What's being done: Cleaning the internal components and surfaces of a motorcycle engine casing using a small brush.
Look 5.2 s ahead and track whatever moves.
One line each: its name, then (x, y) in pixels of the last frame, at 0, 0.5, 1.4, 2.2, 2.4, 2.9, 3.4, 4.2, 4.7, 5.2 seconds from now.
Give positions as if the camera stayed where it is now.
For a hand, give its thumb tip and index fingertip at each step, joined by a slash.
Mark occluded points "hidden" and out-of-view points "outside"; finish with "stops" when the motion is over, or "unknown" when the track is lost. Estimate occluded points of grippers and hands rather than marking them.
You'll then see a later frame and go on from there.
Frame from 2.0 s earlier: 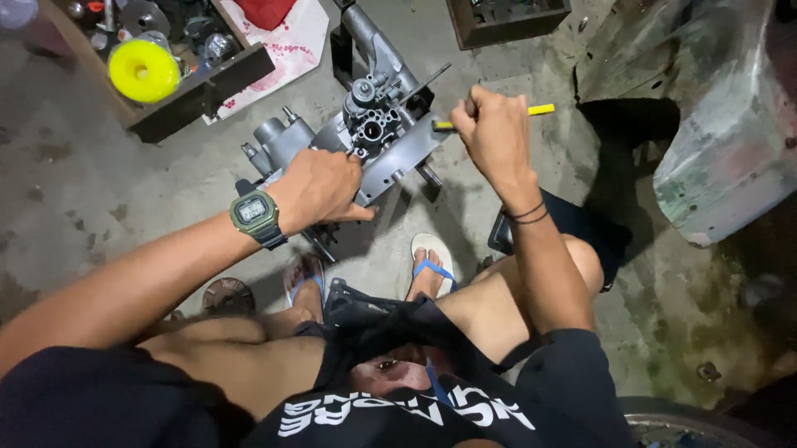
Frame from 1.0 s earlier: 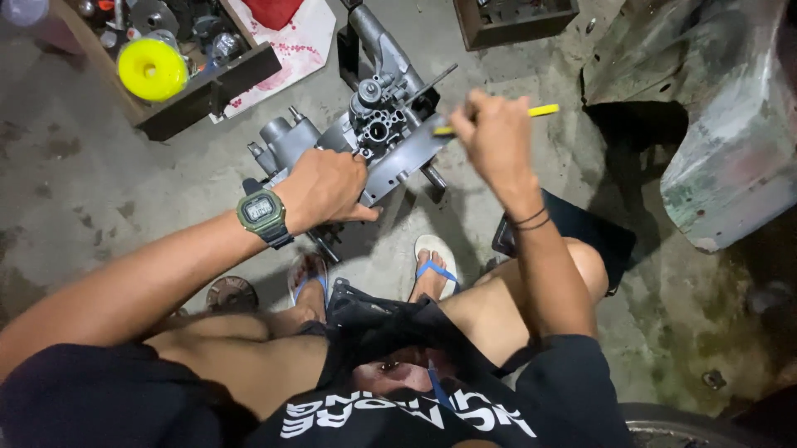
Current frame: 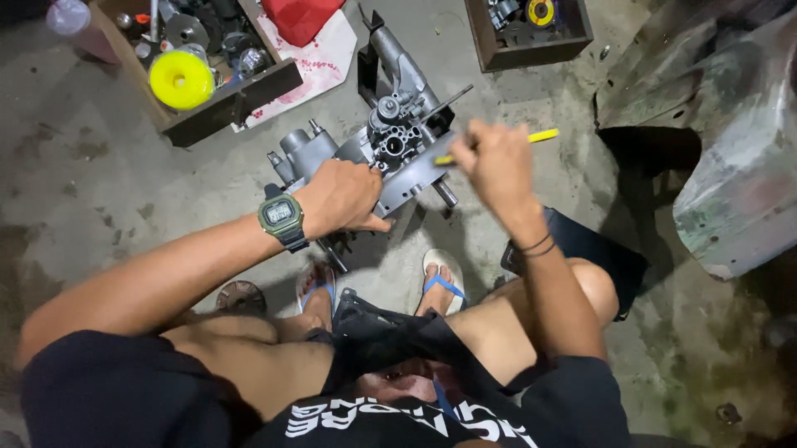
small yellow brush: (497, 147) (515, 139) (494, 149) (512, 140) (483, 159) (490, 159) (497, 153) (511, 141) (471, 158) (512, 137)
left hand: (388, 226)/(367, 171) (388, 225)/(370, 172) (388, 223)/(365, 173) (379, 227)/(348, 193) (377, 230)/(348, 194) stops
right hand: (451, 141)/(470, 155) (480, 128)/(491, 144) (451, 144)/(469, 154) (480, 125)/(492, 143) (443, 150)/(456, 161) (446, 147)/(459, 161) (457, 140)/(470, 154) (475, 126)/(485, 140) (430, 150)/(443, 166) (477, 129)/(490, 143)

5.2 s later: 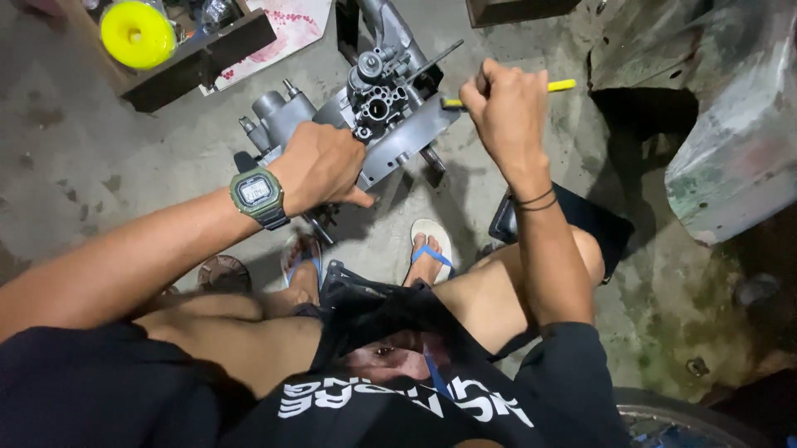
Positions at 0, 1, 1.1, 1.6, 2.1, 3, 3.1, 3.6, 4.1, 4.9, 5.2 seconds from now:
small yellow brush: (508, 93) (505, 81) (509, 79) (459, 104) (508, 81) (486, 116) (518, 99) (479, 119) (506, 104) (517, 98) (505, 103)
right hand: (470, 85)/(485, 101) (456, 80)/(468, 87) (468, 69)/(469, 79) (415, 109)/(424, 120) (465, 76)/(471, 89) (435, 114)/(456, 119) (477, 87)/(491, 103) (428, 117)/(447, 127) (459, 95)/(474, 111) (480, 88)/(491, 105) (460, 92)/(475, 109)

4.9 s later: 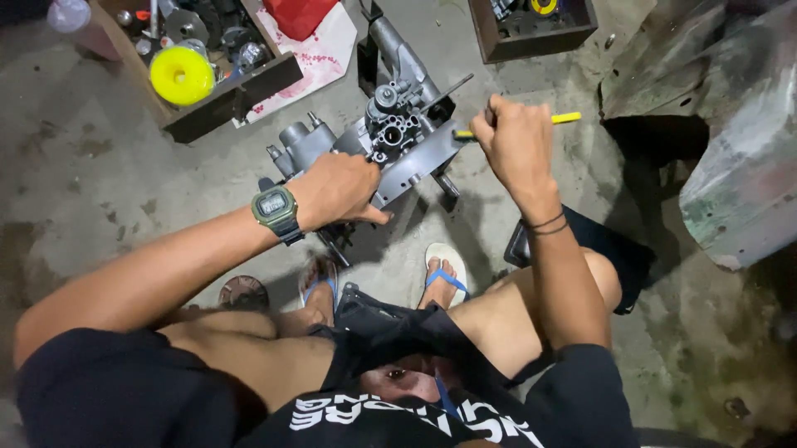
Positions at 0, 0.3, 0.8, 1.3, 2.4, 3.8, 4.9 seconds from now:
small yellow brush: (517, 126) (505, 130) (514, 127) (485, 147) (485, 143) (504, 134) (485, 159)
left hand: (384, 220)/(353, 189) (383, 220)/(353, 185) (382, 218)/(363, 175) (380, 218)/(370, 164) (380, 216)/(375, 160) (382, 218)/(377, 160) (336, 47)/(379, 72)
right hand: (481, 117)/(492, 133) (463, 121)/(477, 136) (475, 118)/(488, 131) (441, 140)/(456, 156) (442, 138)/(457, 151) (463, 129)/(476, 140) (444, 154)/(460, 164)

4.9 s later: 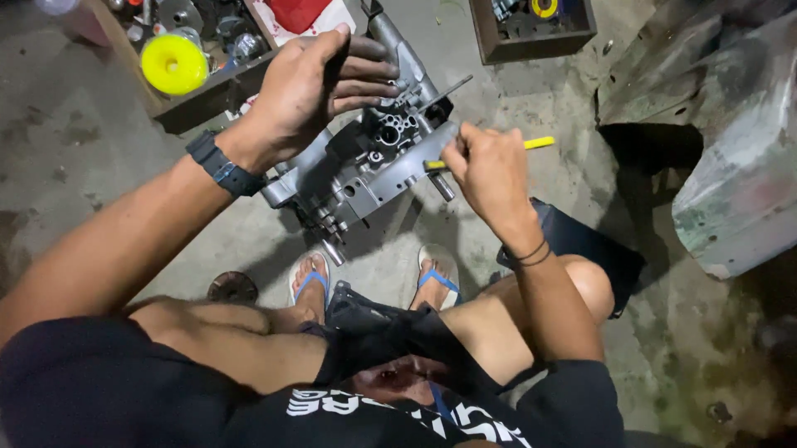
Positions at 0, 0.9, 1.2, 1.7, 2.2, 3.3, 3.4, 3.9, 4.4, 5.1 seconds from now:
small yellow brush: (489, 153) (512, 135) (522, 134) (506, 149) (485, 154) (483, 153) (519, 134) (487, 153) (485, 151) (493, 146)
left hand: (341, 28)/(384, 57) (333, 9)/(333, 75) (371, 56)/(384, 75) (362, 60)/(387, 75) (344, 19)/(350, 80) (399, 207)/(368, 100) (398, 209)/(368, 102) (398, 207)/(367, 103) (399, 206)/(370, 99) (399, 202)/(372, 99)
right hand: (448, 146)/(464, 157) (477, 122)/(489, 138) (488, 121)/(501, 133) (461, 153)/(470, 149) (444, 148)/(461, 159) (438, 145)/(454, 151) (477, 123)/(493, 133) (441, 145)/(457, 152) (439, 145)/(457, 152) (450, 141)/(466, 148)

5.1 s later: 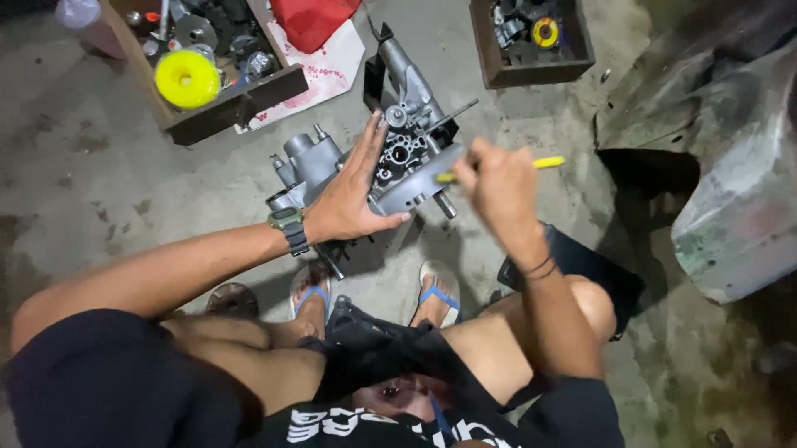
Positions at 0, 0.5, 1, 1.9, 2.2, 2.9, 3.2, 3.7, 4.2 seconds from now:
small yellow brush: (499, 169) (519, 160) (481, 176) (505, 170) (521, 161) (521, 163) (524, 160) (494, 179) (510, 165)
left hand: (409, 218)/(389, 122) (408, 219)/(389, 120) (409, 221)/(388, 119) (409, 222)/(386, 102) (407, 218)/(385, 105) (401, 219)/(378, 107) (397, 219)/(375, 112) (381, 225)/(372, 113) (382, 221)/(371, 110)
right hand: (459, 163)/(474, 171) (483, 148)/(494, 160) (443, 168)/(458, 182) (466, 160)/(483, 171) (484, 148)/(497, 161) (486, 149)/(498, 163) (489, 147)/(505, 160) (450, 171)/(467, 174) (467, 147)/(480, 161)

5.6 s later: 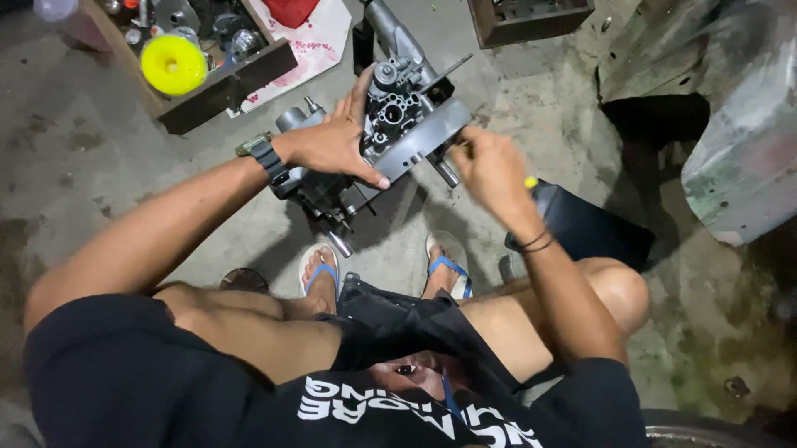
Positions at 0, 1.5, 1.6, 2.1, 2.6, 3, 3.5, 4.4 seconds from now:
small yellow brush: (496, 162) (481, 172) (487, 167) (487, 165) (510, 136) (497, 155) (505, 138) (532, 135)
silver motorcycle engine casing: (384, 123) (375, 123) (375, 123) (372, 122) (375, 123) (376, 124) (385, 126) (399, 116)
left hand: (385, 180)/(368, 67) (370, 178)/(356, 66) (369, 178)/(357, 69) (368, 178)/(355, 68) (373, 179)/(359, 70) (372, 180)/(357, 71) (373, 188)/(369, 78) (384, 199)/(377, 113)
right hand: (457, 150)/(459, 144) (451, 155)/(457, 161) (453, 149)/(460, 152) (455, 145)/(463, 154) (481, 118)/(494, 126) (460, 135)/(474, 143) (469, 133)/(476, 135) (504, 131)/(510, 127)

